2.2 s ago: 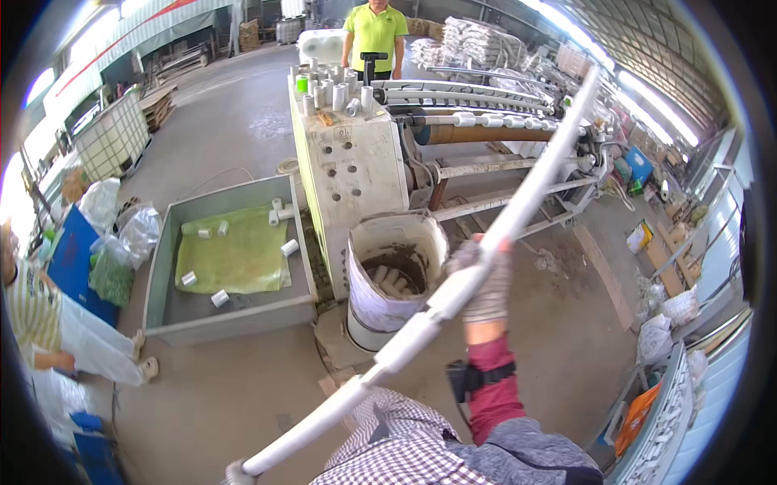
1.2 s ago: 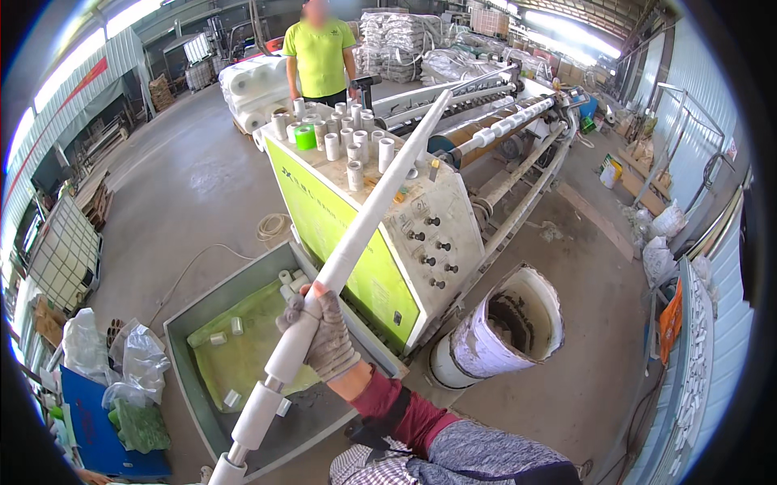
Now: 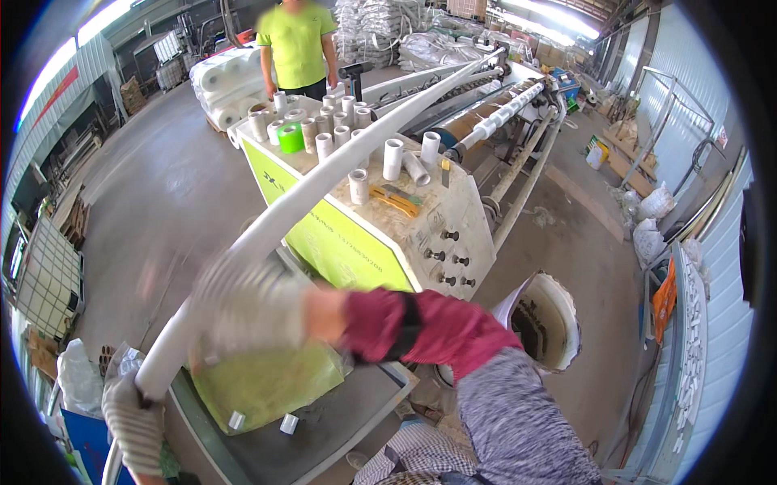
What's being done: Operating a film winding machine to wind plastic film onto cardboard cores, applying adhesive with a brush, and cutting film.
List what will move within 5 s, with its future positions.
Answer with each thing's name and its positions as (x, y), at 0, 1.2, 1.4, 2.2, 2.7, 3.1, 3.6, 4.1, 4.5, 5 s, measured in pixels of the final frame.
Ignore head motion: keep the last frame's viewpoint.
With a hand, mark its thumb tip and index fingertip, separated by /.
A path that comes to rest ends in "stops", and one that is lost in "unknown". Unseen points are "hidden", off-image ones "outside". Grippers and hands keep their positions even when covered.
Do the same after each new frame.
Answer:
long steel rod: (261, 236) (404, 123) (394, 145) (315, 249) hidden hidden hidden hidden hidden (657, 464)
row of white cardboard cores: (297, 204) (455, 82) (489, 71) (485, 65) stops
left hand: (156, 398)/(141, 379) (194, 381)/(188, 352) (182, 394)/(178, 371) (210, 428)/(194, 403) outside unknown
right hand: (212, 329)/(213, 308) (424, 110)/(416, 105) (481, 85)/(484, 78) (322, 228)/(310, 238) outside outside outside unknown

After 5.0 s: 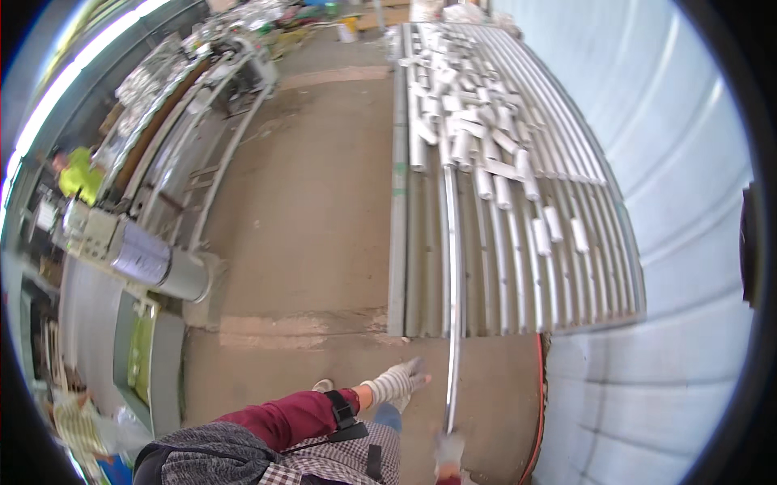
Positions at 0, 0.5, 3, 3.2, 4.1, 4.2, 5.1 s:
long steel rod: (455, 291) (450, 236) hidden hidden hidden hidden hidden
row of white cardboard cores: (98, 144) (98, 144) (98, 144) (98, 144) (112, 134) (111, 135) (97, 152)
metal winding shaft for cores: (127, 115) (127, 115) (127, 115) (127, 115) (127, 126) (128, 126) (114, 153)
left hand: (429, 378)/(423, 359) (260, 390)/(262, 386) (77, 206)/(71, 208) (88, 188)/(82, 185) (109, 269)/(110, 273) (111, 270)/(111, 273) (113, 304)/(116, 304)
right hand: (440, 429)/(444, 434) (462, 418)/(461, 419) (88, 183)/(88, 189) (86, 183)/(86, 190) (100, 158)/(100, 160) (100, 162)/(100, 162) (84, 179)/(86, 181)

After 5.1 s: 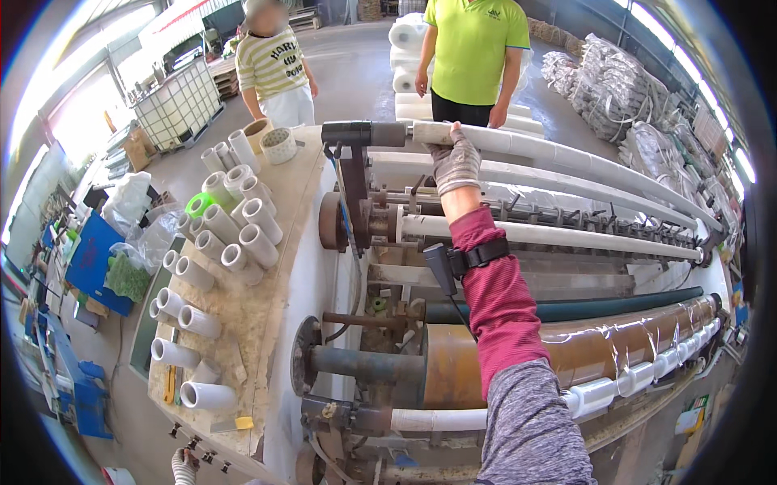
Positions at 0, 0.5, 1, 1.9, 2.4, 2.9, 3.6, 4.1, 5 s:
row of white cardboard cores: (571, 160) (562, 157) (683, 297) stops
metal winding shaft for cores: (559, 156) (551, 154) (675, 294) stops
yellow glue cup: hidden hidden hidden hidden hidden (738, 304) (738, 304) (739, 302) (728, 352)
wooden glue brush: hidden hidden hidden hidden hidden hidden (740, 301) (740, 301) (729, 356)
left hand: (181, 445)/(185, 450) (186, 445)/(190, 451) (181, 444)/(186, 448) (219, 409)/(226, 405) (659, 476)/(651, 476) (708, 409)/(706, 408) (738, 299)/(735, 297) (736, 297)/(733, 300) (724, 362)/(720, 367)
right hand: (458, 121)/(458, 123) (469, 126)/(468, 126) (472, 185)/(446, 171) outside unknown

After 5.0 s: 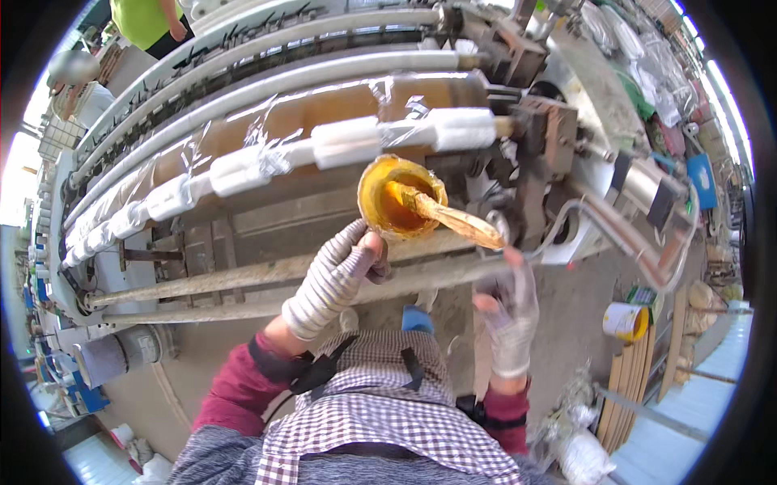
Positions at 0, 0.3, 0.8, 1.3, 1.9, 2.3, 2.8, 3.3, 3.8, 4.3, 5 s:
yellow glue cup: (399, 198) (336, 260) (335, 265) (311, 255) (301, 152) (342, 60) (299, 41) (172, 100) (102, 186) (82, 218) (64, 248)
wooden glue brush: (452, 218) (332, 274) (313, 284) (330, 276) (344, 179) (390, 56) (404, 32) (294, 46) (177, 97) (119, 141) (80, 186)
left hand: (378, 236)/(388, 247) (322, 291)/(332, 285) (324, 292)/(331, 284) (303, 286)/(313, 280) (281, 188)/(299, 202) (324, 87)/(336, 107) (285, 61)/(295, 75) (150, 129)/(164, 145) (89, 212)/(103, 221) (74, 240)/(86, 247) (61, 264)/(70, 271)
right hand: (475, 301)/(511, 251) (347, 288)/(347, 262) (330, 280)/(336, 276) (371, 274)/(374, 270) (413, 205)/(414, 194) (440, 82)/(438, 77) (440, 39)/(439, 39) (325, 48)/(327, 49) (207, 87)/(212, 83) (143, 129)/(146, 127) (95, 174)/(100, 171)

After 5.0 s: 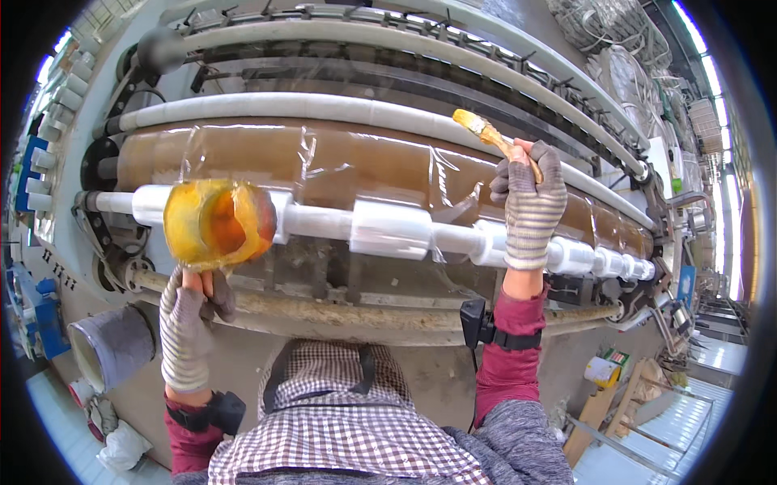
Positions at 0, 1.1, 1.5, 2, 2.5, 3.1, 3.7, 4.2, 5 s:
yellow glue cup: (220, 224) (76, 208) (38, 238) (28, 225) (32, 215) (25, 216) stops
wooden glue brush: (494, 138) (84, 130) hidden hidden (28, 218) hidden hidden hidden hidden
clear plastic film strip: hidden hidden hidden hidden hidden (123, 173) (171, 72) hidden hidden
clear plastic film strip: hidden hidden hidden hidden hidden (137, 176) (216, 82) hidden hidden
clear plastic film strip: hidden hidden hidden hidden hidden hidden (322, 144) (320, 188) (456, 85)
left hand: (186, 269)/(208, 286) (57, 235)/(71, 245) (26, 266)/(39, 272) (23, 241)/(29, 244) (31, 230)/(37, 220) (114, 183)/(118, 174) (195, 49)/(200, 46) (308, 153)/(319, 147) (462, 79)/(461, 73)
right hand: (514, 143)/(512, 140) (136, 132)/(166, 108) unknown

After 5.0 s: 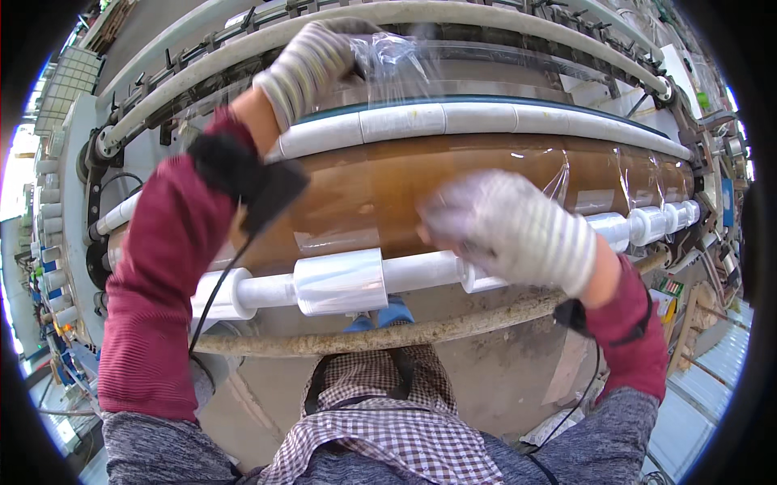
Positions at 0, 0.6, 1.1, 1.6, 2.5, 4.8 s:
clear plastic film strip: (559, 179) (549, 121) (541, 88) hidden hidden hidden
clear plastic film strip: hidden hidden (620, 167) (567, 77) hidden hidden
clear plastic film strip: hidden hidden (672, 188) (612, 106) hidden hidden
left hand: (393, 60)/(396, 49) (409, 156)/(435, 116) (519, 44)/(511, 47) (509, 92)/(527, 55) (648, 192)/(654, 191) (249, 449)/(245, 438)
right hand: (450, 241)/(440, 223) (427, 82)/(425, 68) (629, 222)/(618, 208) (643, 92)/(642, 80) (687, 198)/(682, 182) (424, 15)/(434, 2)

